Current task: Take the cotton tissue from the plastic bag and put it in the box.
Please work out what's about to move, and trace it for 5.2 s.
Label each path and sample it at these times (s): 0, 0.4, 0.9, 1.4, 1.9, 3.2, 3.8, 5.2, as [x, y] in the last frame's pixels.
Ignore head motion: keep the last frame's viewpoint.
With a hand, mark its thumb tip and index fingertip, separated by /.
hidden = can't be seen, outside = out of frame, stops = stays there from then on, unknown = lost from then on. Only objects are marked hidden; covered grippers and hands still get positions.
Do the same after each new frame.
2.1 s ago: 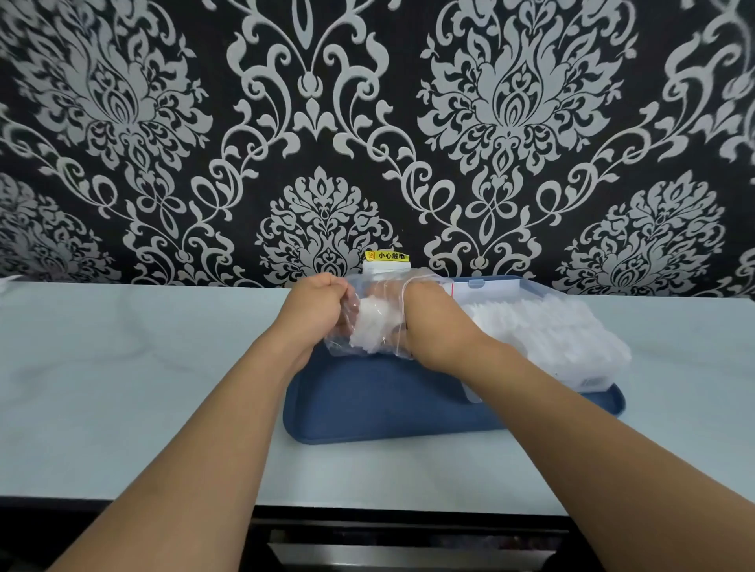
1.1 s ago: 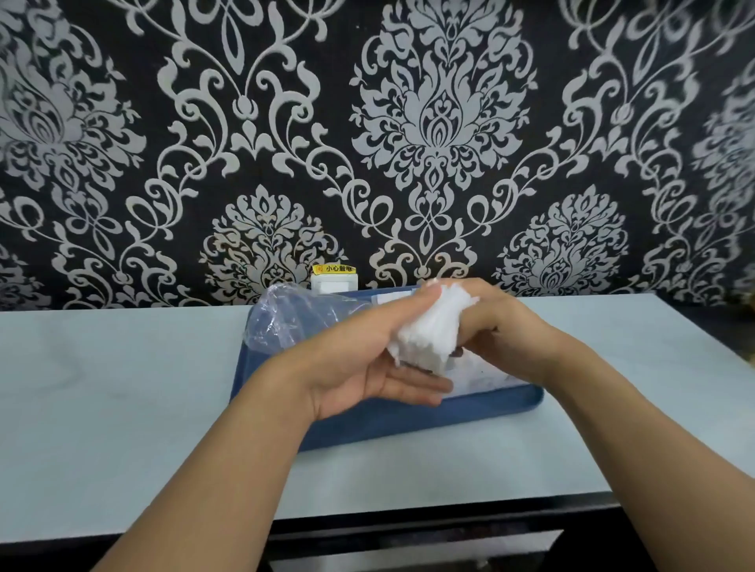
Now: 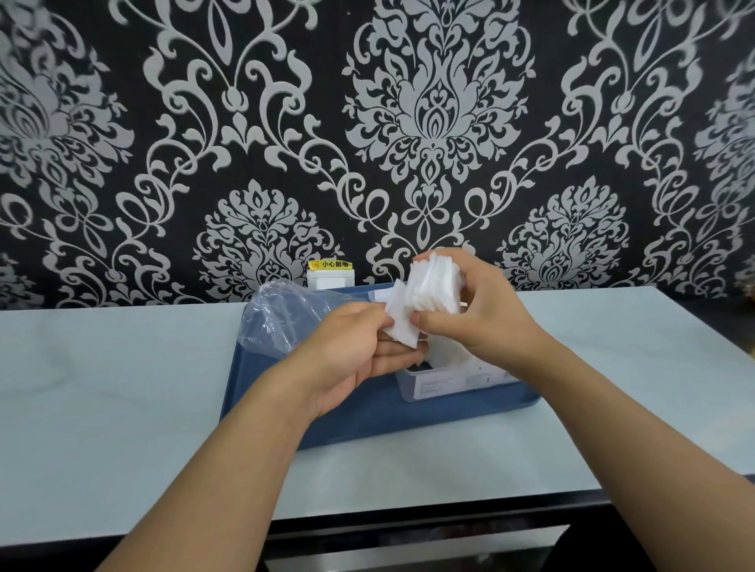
stack of white cotton tissues: [427, 295] [414, 299] [410, 304] [412, 312] [409, 313] [406, 307] [427, 307] [411, 334]
left hand: [386, 324]/[412, 321] [396, 311]/[419, 307] [430, 307]/[431, 317] [442, 298]/[453, 312] [425, 278]/[443, 299] [431, 304]/[439, 309] [438, 331]/[447, 294] [397, 329]/[410, 314]
right hand: [411, 316]/[416, 267] [397, 336]/[396, 265] [395, 346]/[389, 273] [386, 374]/[380, 278] [424, 287]/[417, 275] [413, 279]/[406, 249] [413, 308]/[410, 265] [418, 356]/[427, 300]

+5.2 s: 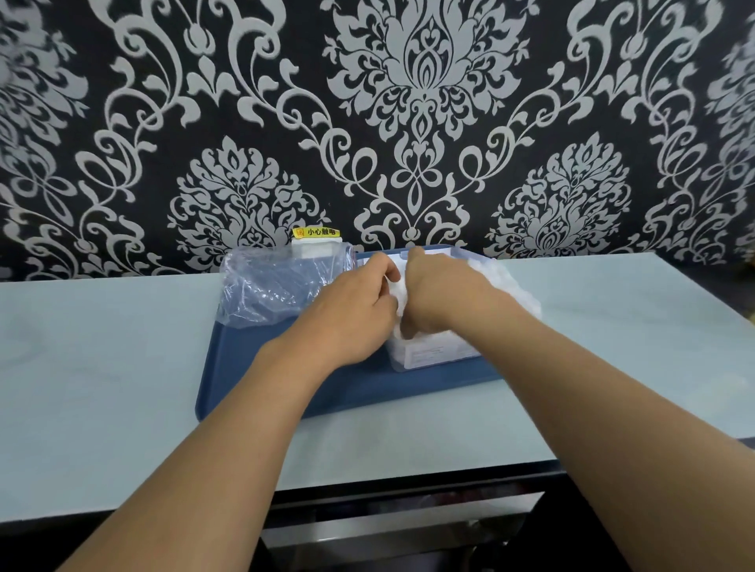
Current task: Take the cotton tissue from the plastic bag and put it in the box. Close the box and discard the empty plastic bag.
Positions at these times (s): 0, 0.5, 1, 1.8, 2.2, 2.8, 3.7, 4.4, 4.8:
clear plastic bag: [281, 284] [281, 284] [281, 284] [281, 284] [281, 284] [281, 284] [281, 284] [281, 284] [100, 291]
translucent plastic box with lid: [454, 324] [446, 323] [441, 313] [441, 313] [441, 313] [439, 306] [440, 312] [424, 294] [424, 294]
left hand: [384, 296]/[399, 280] [381, 308]/[391, 282] [423, 260]/[405, 241] [416, 291]/[423, 256] [422, 280]/[408, 244] [365, 254]/[364, 243] [420, 285]/[415, 258] [314, 254]/[269, 187] [184, 273]/[180, 255]
right hand: [408, 324]/[417, 266] [422, 270]/[418, 254] [395, 294]/[377, 256] [416, 285]/[409, 250] [447, 250]/[454, 218] [494, 255]/[488, 278] [443, 280]/[431, 265] [354, 273]/[362, 247] [255, 298]/[249, 274]

